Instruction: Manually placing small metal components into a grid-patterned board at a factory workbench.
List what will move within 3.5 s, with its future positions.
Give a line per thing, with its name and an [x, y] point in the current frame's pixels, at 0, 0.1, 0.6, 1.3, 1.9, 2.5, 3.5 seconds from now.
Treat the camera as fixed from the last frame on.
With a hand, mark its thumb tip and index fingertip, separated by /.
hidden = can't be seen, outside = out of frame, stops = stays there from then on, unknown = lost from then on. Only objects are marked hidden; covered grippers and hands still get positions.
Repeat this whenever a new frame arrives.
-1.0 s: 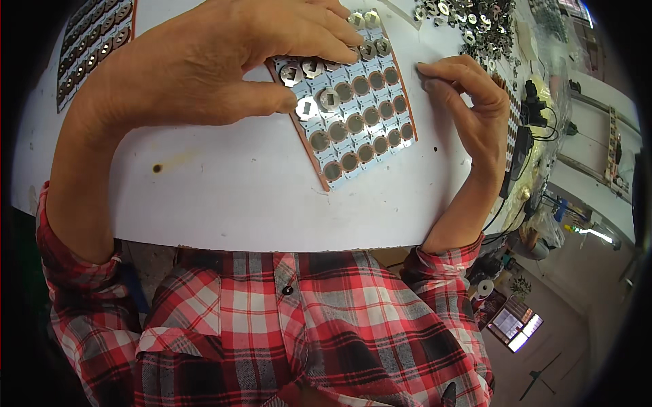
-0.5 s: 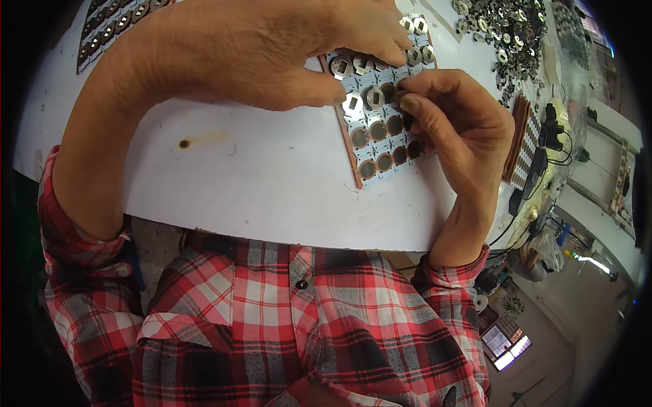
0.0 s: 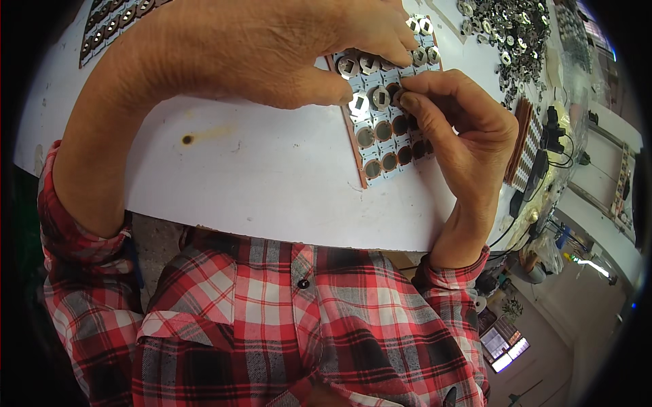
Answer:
left hand: [348, 79]/[428, 70] [348, 80]/[427, 72] [357, 89]/[429, 74] [349, 97]/[419, 85] [346, 87]/[404, 72] [345, 87]/[393, 75] [348, 85]/[388, 73]
right hand: [408, 100]/[408, 83] [407, 98]/[407, 83] [410, 103]/[407, 96] [403, 107]/[403, 90] [393, 109]/[397, 98] [395, 113]/[396, 101] [393, 116]/[391, 87]

